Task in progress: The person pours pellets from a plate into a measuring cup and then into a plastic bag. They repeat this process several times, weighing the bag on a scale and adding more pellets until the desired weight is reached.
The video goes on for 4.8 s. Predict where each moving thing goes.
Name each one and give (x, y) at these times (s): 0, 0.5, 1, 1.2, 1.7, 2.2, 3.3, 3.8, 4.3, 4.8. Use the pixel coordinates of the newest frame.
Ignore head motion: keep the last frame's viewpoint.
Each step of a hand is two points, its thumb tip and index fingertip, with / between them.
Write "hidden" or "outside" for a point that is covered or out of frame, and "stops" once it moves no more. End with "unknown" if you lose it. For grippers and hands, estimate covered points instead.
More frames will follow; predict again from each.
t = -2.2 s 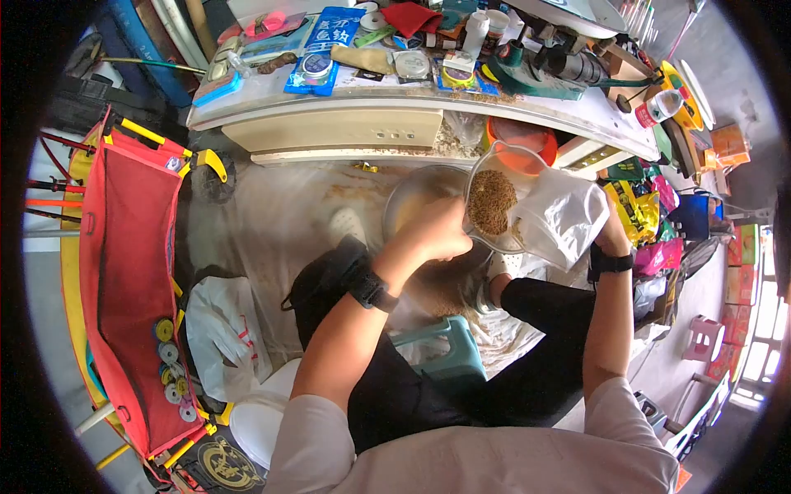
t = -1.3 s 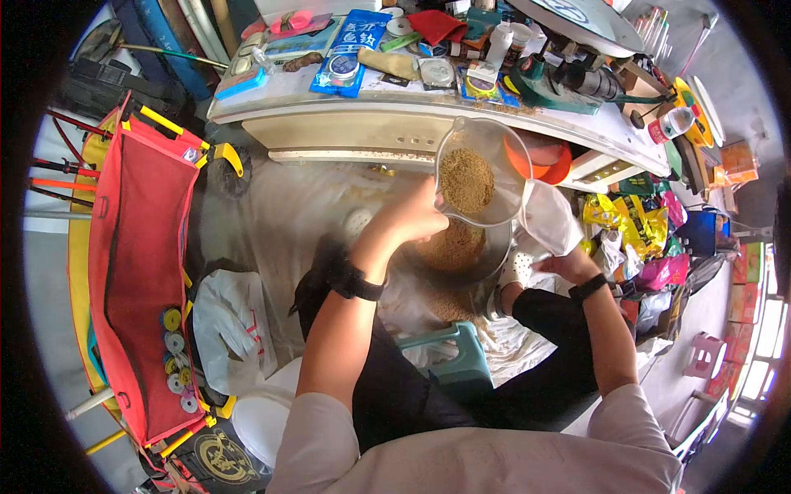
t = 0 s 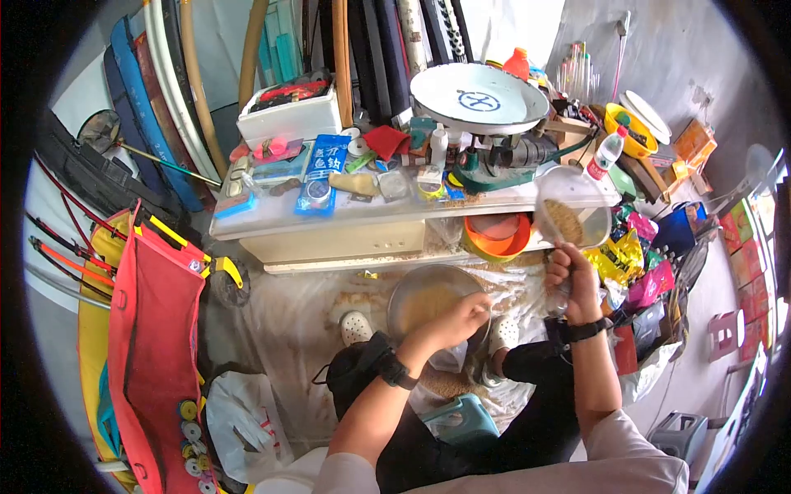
clear plastic measuring cup with handle: (572, 212) (619, 103) (548, 62) (542, 57) (534, 53) (523, 48) (429, 243) (431, 243) (443, 244) (462, 241)
left hand: (488, 317)/(491, 304) (463, 323)/(463, 315) (465, 321)/(466, 316) (465, 321)/(465, 316) (465, 317)/(468, 314) (470, 313)/(472, 306) (476, 281)/(488, 273) (463, 279)/(476, 279) (469, 283)/(481, 284) (476, 289)/(485, 293)
right hand: (568, 244)/(559, 243) (631, 131)/(624, 135) (565, 102)/(576, 115) (564, 100)/(573, 114) (561, 91)/(570, 107) (550, 85)/(557, 98) (477, 298)/(476, 279) (538, 179)/(535, 158) (538, 144)/(543, 118) (560, 163)/(555, 161)

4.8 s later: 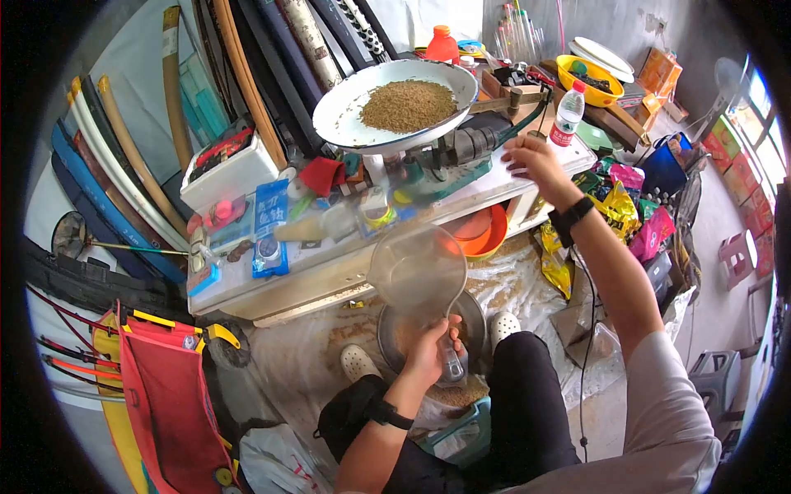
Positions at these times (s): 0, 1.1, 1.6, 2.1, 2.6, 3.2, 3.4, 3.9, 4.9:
clear plastic measuring cup with handle: (418, 270) (415, 403) (421, 441) (429, 447) (437, 443) (428, 433) (427, 432) (430, 431) (436, 433)
white enamel plate with blue emblem: (394, 105) (403, 93) (520, 338) (539, 389) (532, 376) (508, 369) (500, 364) stops
left hand: (445, 320)/(457, 320) (383, 467)/(365, 457) (362, 486)/(350, 481) (374, 479)/(371, 479) (391, 470)/(389, 471) (390, 461)/(385, 459) stops
right hand: (510, 150)/(505, 148) (472, 97)/(462, 117) (620, 374)/(594, 357) (594, 434)/(579, 414) (578, 427)/(570, 405) (557, 422)/(548, 398) stops

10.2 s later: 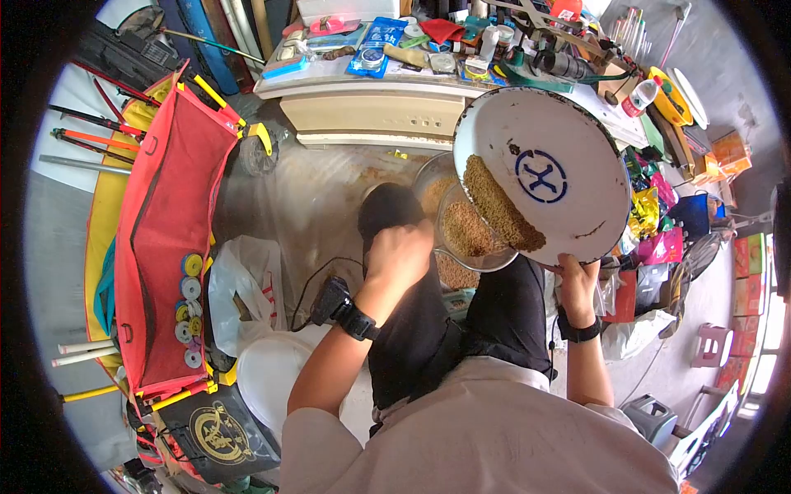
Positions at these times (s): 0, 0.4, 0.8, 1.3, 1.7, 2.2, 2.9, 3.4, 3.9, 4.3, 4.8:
clear plastic measuring cup with handle: (472, 227) (471, 228) (475, 226) (477, 227) (473, 227) (476, 218) (465, 209) (525, 202) (567, 111) (524, 106) (537, 110)
small translucent plastic bag: hidden hidden hidden hidden hidden hidden hidden hidden (477, 210) (464, 226) (477, 192)
white enamel plate with blue emblem: (541, 177) (537, 178) (527, 186) (519, 195) (552, 159) (557, 10) (551, 25) stops
left hand: (419, 242)/(417, 238) (419, 243)/(417, 238) (419, 242)/(417, 239) (419, 242)/(417, 237) (418, 240)/(417, 239) (419, 240)/(415, 236) (407, 237)/(404, 234) (459, 244)/(456, 228) (478, 201)/(469, 187) (452, 232)/(436, 215) (462, 187)/(463, 192)
right hand: (563, 256)/(571, 231) (561, 254)/(569, 233) (561, 250)/(565, 234) (561, 247)/(566, 235) (573, 231)/(577, 209) (592, 31)/(579, 33) (575, 59)/(569, 73) (492, 242)/(468, 240) (554, 144)/(543, 145) (539, 140)/(527, 153) (540, 148)/(531, 155)

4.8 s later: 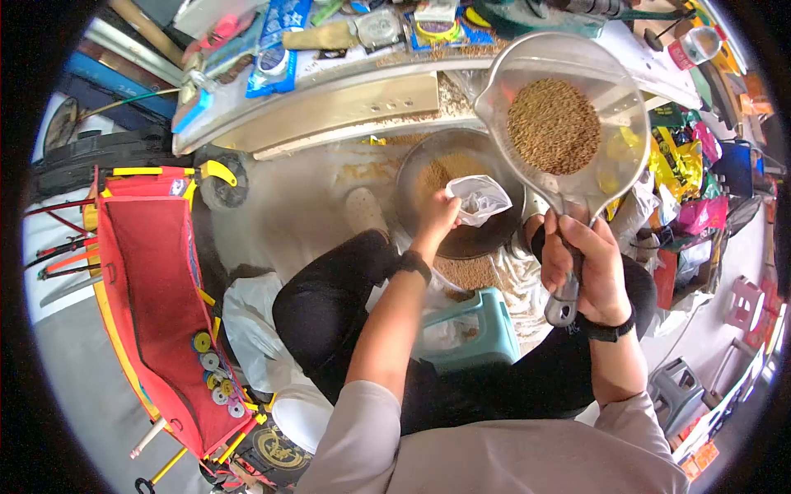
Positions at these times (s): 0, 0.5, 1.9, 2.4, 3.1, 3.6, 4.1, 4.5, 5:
clear plastic measuring cup with handle: (562, 121) (543, 136) (524, 123) (518, 131) (513, 138) (511, 138) (510, 138) (506, 141) (499, 143)
small translucent plastic bag: (477, 200) (430, 168) (449, 193) (450, 198) (448, 199) (448, 200) (448, 198) (451, 196) hidden
left hand: (455, 200)/(459, 201) (414, 172)/(417, 182) (425, 144)/(408, 169) (428, 145)/(408, 171) (429, 145)/(410, 170) (430, 148)/(414, 168) stops
right hand: (567, 214)/(550, 226) (539, 238)/(527, 248) (533, 243)/(531, 239) (532, 247)/(533, 235) (531, 245)/(535, 232) (529, 243)/(535, 234) (529, 244)/(534, 232) (525, 246)/(534, 239) (519, 248)/(533, 243)

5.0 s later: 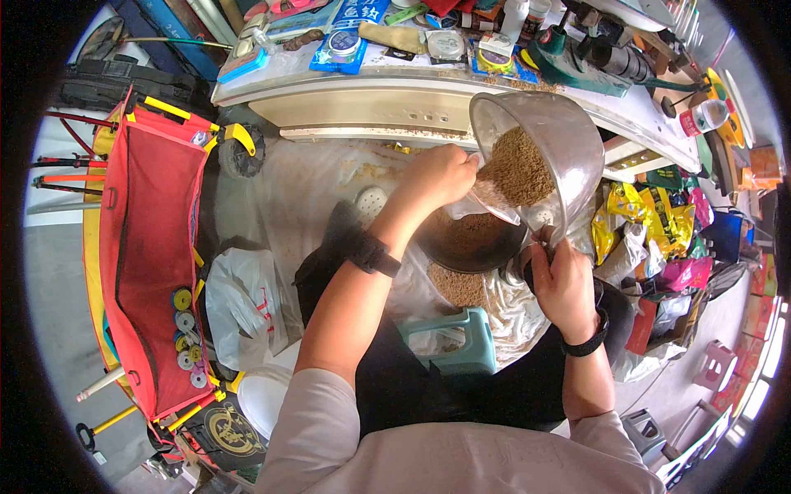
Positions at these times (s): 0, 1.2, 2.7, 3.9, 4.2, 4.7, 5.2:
clear plastic measuring cup with handle: (536, 161) (548, 145) (480, 173) (383, 121) (460, 179) (498, 210) (509, 191)
small translucent plastic bag: hidden (490, 189) (475, 301) (495, 303) (535, 311) (554, 214) (495, 207)
right hand: (537, 248)/(549, 247) (536, 239)/(541, 232) (498, 258)/(487, 256) (511, 279)/(497, 269) (578, 271)/(559, 271) (618, 169)/(591, 160) (590, 198)/(545, 188)

